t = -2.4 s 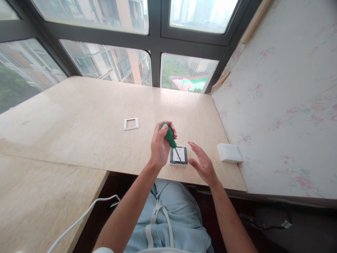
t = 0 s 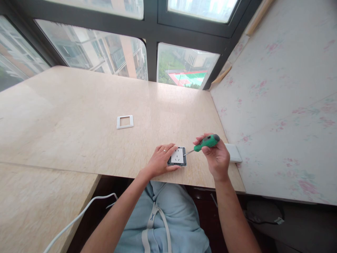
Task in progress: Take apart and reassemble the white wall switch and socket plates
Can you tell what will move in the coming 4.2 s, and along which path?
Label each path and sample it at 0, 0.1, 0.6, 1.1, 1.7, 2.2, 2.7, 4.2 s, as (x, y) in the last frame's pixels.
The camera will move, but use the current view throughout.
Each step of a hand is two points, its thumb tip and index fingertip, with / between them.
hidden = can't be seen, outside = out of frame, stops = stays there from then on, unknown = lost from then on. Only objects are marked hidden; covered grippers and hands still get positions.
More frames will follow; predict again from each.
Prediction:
green-handled screwdriver: (203, 145) (203, 145) (195, 145) (199, 146) (209, 138) (213, 138) (207, 139) (202, 145)
left hand: (180, 168)/(178, 148) (180, 168)/(178, 148) (180, 168)/(179, 148) (180, 167)/(179, 148) (180, 169)/(175, 142) (178, 165)/(175, 146) (178, 167)/(174, 144) (154, 144)/(154, 138)
right hand: (203, 146)/(205, 136) (203, 147)/(205, 137) (198, 149)/(197, 130) (194, 146)/(204, 142) (212, 138)/(222, 130) (214, 142)/(223, 139) (208, 143)/(215, 141) (205, 158)/(208, 151)

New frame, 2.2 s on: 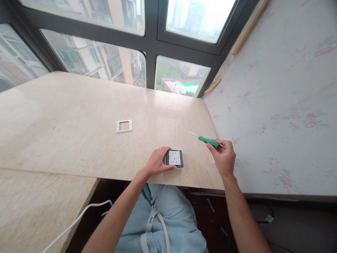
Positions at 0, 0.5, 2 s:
green-handled screwdriver: (207, 141) (202, 142) (198, 148)
left hand: (176, 167)/(173, 149) (176, 169)/(172, 147) (153, 148)/(153, 141)
right hand: (208, 145)/(216, 142) (203, 146)/(209, 144) (200, 160)/(203, 154)

